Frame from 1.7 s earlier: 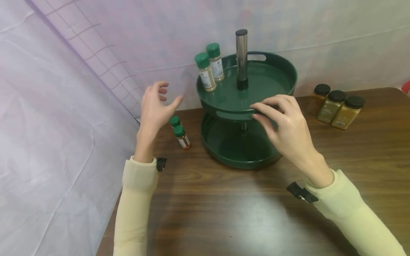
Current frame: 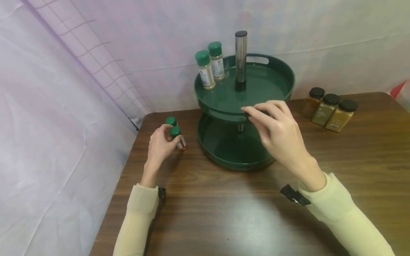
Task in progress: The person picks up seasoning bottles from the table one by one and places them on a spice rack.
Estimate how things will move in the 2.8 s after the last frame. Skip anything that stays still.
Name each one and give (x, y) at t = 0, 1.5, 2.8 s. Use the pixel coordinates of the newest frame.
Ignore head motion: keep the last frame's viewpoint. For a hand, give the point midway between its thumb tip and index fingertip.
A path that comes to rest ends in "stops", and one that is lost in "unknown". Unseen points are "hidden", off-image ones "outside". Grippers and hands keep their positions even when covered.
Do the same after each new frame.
green-capped bottle of red seasoning: (179, 139) (166, 109) (208, 70)
left hand: (175, 131) (159, 99) (203, 57)

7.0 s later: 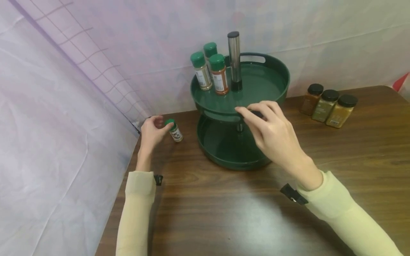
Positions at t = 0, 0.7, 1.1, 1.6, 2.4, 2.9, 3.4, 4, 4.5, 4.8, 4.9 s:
green-capped bottle with black and white label: (175, 131) (174, 131) (173, 131) (164, 118) (159, 87) (176, 71) (199, 79) (204, 84) stops
left hand: (166, 120) (170, 126) (169, 125) (159, 112) (153, 79) (171, 62) (194, 69) (200, 75) (200, 74) (196, 72) (194, 73)

